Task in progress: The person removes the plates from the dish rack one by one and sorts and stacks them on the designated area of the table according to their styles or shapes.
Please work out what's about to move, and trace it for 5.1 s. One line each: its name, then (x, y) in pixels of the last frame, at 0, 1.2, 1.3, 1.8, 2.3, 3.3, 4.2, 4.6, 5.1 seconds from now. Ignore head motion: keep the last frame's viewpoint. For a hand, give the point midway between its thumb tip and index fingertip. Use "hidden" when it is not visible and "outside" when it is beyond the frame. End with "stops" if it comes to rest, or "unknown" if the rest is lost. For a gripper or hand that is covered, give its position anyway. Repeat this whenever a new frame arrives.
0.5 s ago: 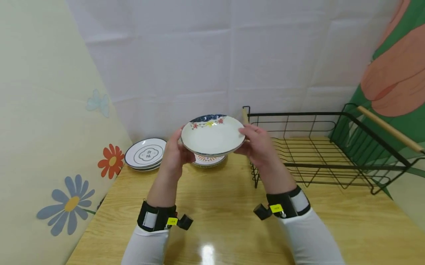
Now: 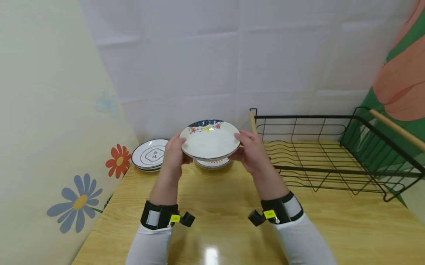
white plate with blue floral rim: (211, 140) (208, 139) (208, 139) (209, 133) (212, 142) (213, 151) stops
left hand: (194, 134) (194, 133) (194, 132) (197, 129) (202, 140) (204, 149) stops
right hand: (243, 132) (241, 132) (240, 131) (239, 129) (238, 140) (240, 148) stops

